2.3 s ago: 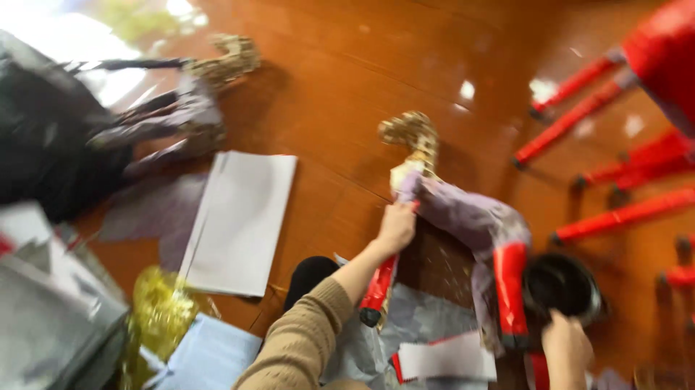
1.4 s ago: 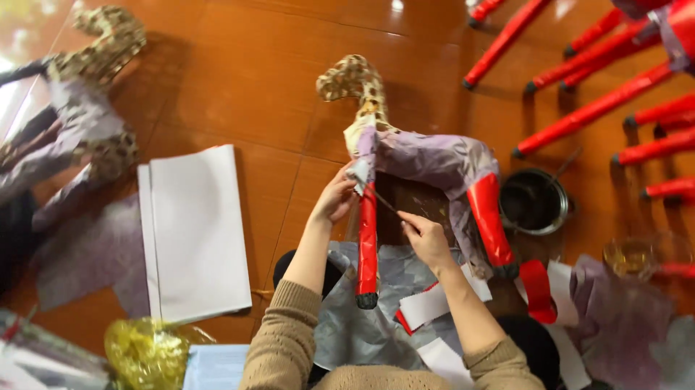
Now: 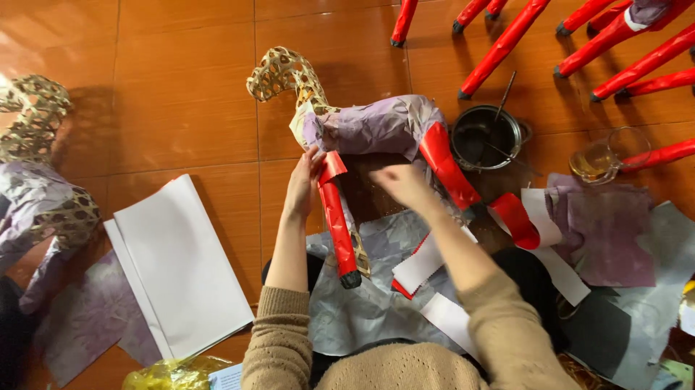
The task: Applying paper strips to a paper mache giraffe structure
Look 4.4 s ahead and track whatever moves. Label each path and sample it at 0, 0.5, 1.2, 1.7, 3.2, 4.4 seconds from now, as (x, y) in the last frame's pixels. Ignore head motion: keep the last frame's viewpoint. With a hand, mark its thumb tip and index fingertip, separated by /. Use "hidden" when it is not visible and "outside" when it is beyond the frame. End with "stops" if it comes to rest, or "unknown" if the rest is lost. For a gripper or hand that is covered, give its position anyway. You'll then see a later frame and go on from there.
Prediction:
paper mache giraffe with red legs: (369, 128) (364, 128) (364, 130) (368, 126) (298, 115) (336, 153)
dark gray paper sheet: (597, 334) (597, 334) (597, 334) (597, 334) hidden (617, 342)
left hand: (305, 154)/(316, 145) (302, 157)/(314, 149) (340, 181)/(313, 172) (343, 173)/(313, 169) (296, 287)/(285, 269) (362, 235)/(358, 222)
right hand: (376, 176)/(379, 174) (328, 157)/(332, 165) (334, 162)/(331, 168) (328, 163)/(326, 169) (361, 244)/(346, 232) (627, 362)/(636, 363)

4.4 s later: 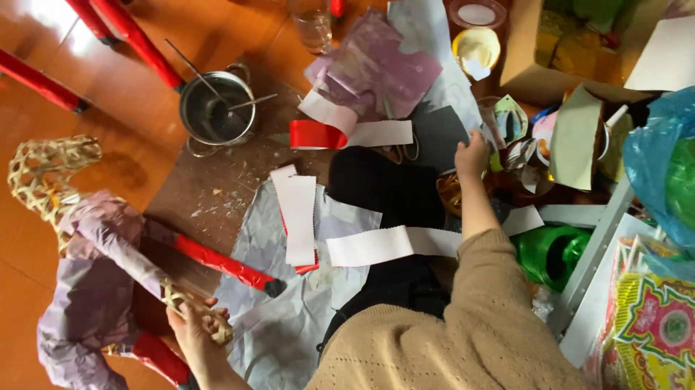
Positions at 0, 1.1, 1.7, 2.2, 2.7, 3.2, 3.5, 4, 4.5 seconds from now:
paper mache giraffe with red legs: (96, 271) (77, 305) stops
dark gray paper square: hidden (336, 176) (284, 275) (257, 303) (253, 324) (238, 323) (216, 343) (210, 335) (224, 316)
dark gray paper sheet: (440, 139) hidden (372, 154) (437, 125) (435, 133) stops
left hand: (184, 304)/(182, 292) (262, 318)/(270, 306) (261, 295)/(264, 288) (243, 330)/(239, 316) (238, 351)/(234, 338) (221, 340)/(234, 325) (213, 344)/(229, 325) (219, 331)/(211, 329) (197, 313)/(198, 309)
right hand: (461, 141)/(466, 135) (314, 217)/(327, 219) (385, 154)/(381, 144) (441, 153)/(443, 138) (257, 300)/(251, 293) (251, 286)/(229, 269) (244, 367)/(226, 357) (203, 318)/(214, 310) (199, 310)/(201, 300)

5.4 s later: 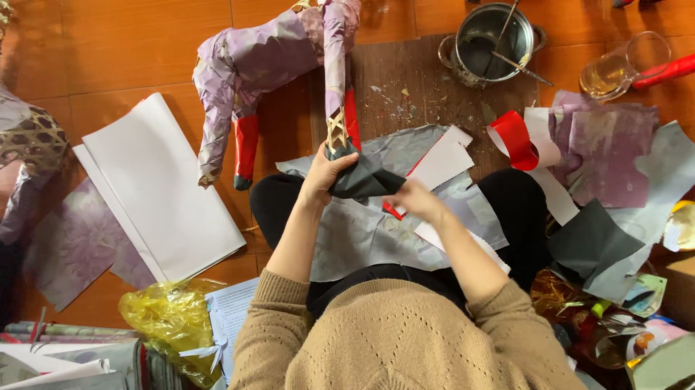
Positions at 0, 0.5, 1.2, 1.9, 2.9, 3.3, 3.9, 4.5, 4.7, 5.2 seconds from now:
paper mache giraffe with red legs: (269, 54) (272, 53) (273, 56) (271, 51) (281, 48) (280, 43) (286, 32) (263, 39) (261, 55) (266, 57)
dark gray paper square: (361, 177) (350, 172) (344, 175) (336, 179) (333, 180) (336, 184) (342, 184) (334, 175) (336, 188) (340, 191)
long red paper strip with white back: (472, 244) (472, 244) (472, 244) (472, 244) (471, 229) (498, 202) (534, 108) (478, 158) (428, 190) (419, 197)
left hand: (361, 155)/(343, 139) (356, 150)/(345, 145) (357, 156)/(344, 146) (346, 147)/(342, 147) (350, 162)/(338, 155) (348, 151)/(341, 155) (346, 148)/(345, 153) (346, 139)/(345, 140) (339, 135)/(342, 138) (325, 162)/(324, 161)
right hand: (383, 194)/(379, 182) (351, 169)/(356, 160) (343, 173)/(342, 161) (341, 151)/(339, 151) (452, 225)/(457, 193) (478, 189)/(480, 170) (466, 49)/(467, 43) (412, 118)/(407, 97) (350, 184)/(337, 165) (344, 187)/(334, 163)

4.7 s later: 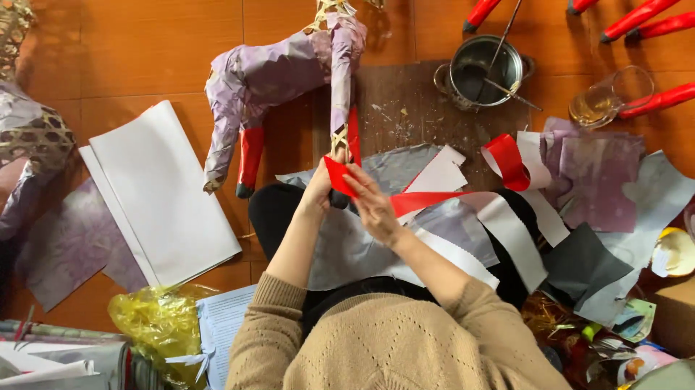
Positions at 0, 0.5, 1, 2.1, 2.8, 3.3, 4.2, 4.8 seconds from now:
dark gray paper square: (339, 199) (344, 201) (344, 201) hidden (351, 203) (354, 204) (347, 199) (352, 205)
long red paper strip with white back: (429, 200) (420, 203) (413, 190) (425, 164) (323, 166) (330, 163) (386, 142) (350, 124)
left hand: (345, 148)/(347, 151) (330, 172)/(330, 172) (326, 169)/(329, 175) (360, 179)/(342, 166) (336, 173)/(297, 149) (329, 144)/(327, 159) (360, 150)/(336, 136) (366, 169)/(344, 151)
right hand: (354, 194)/(343, 175) (348, 197)/(340, 173) (365, 181)/(368, 179) (368, 173)/(360, 177) (331, 161)/(338, 163) (343, 154)/(343, 167) (361, 154)/(365, 161) (346, 137)/(340, 156)

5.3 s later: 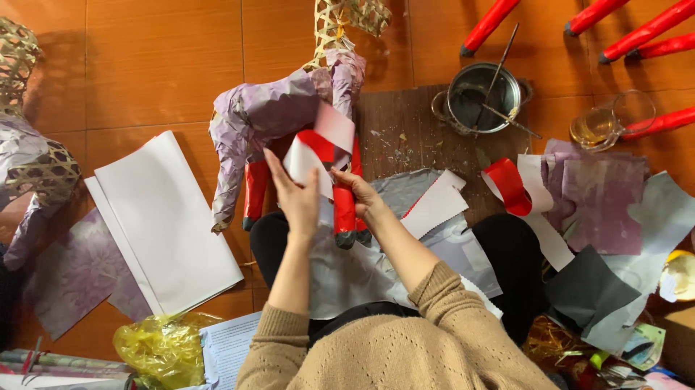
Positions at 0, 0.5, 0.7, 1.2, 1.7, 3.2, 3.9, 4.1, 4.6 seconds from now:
dark gray paper square: (344, 239) (343, 240) (339, 238) (338, 239) (348, 245) (340, 253) stops
long red paper strip with white back: (317, 152) (315, 178) (277, 125) (382, 166) (364, 175) (345, 110) (366, 164) (357, 162) (332, 146)
left hand: (315, 171)/(265, 152) (324, 189)/(319, 197) (321, 146)/(299, 133) (350, 172)/(325, 157) (360, 185)/(339, 176) (364, 125)/(357, 92) (359, 174)/(335, 156) (357, 176)/(336, 156) (328, 117)/(302, 86)
right hand: (331, 171)/(331, 177) (328, 168)/(323, 168) (328, 174)/(349, 153) (358, 167)/(355, 173) (355, 176)/(356, 176) (335, 186)/(353, 154) (362, 171)/(360, 186) (351, 157)/(347, 157) (335, 150)/(356, 128)

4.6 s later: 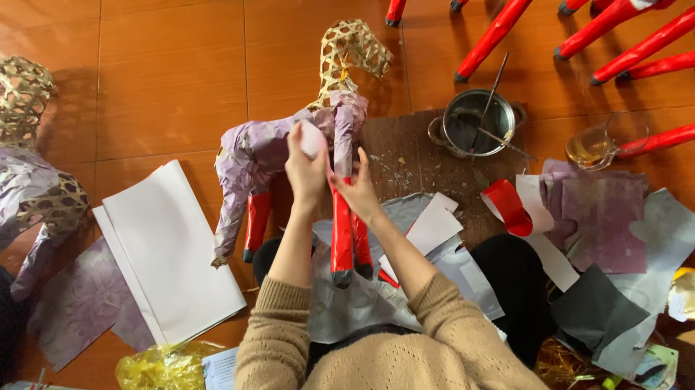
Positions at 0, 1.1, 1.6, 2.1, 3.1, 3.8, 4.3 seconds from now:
glue spreading stick: (507, 144) (507, 144) (507, 144) (509, 143) (355, 202) (384, 186) hidden
long red paper strip with white back: (331, 173) (345, 217) (345, 214) (345, 222) (351, 219) (349, 219) (351, 245)
left hand: (326, 147)/(301, 120) (360, 181)/(344, 169) (334, 170)/(335, 177) (337, 166)/(340, 168) (315, 162)/(331, 155) (342, 161)/(340, 159) (350, 172)/(347, 142)
right hand: (335, 177)/(355, 155) (335, 168)/(345, 172) (334, 170)/(339, 165) (508, 152)/(510, 143) (382, 221)/(365, 202) (417, 227)/(408, 205) (451, 176)/(458, 157)

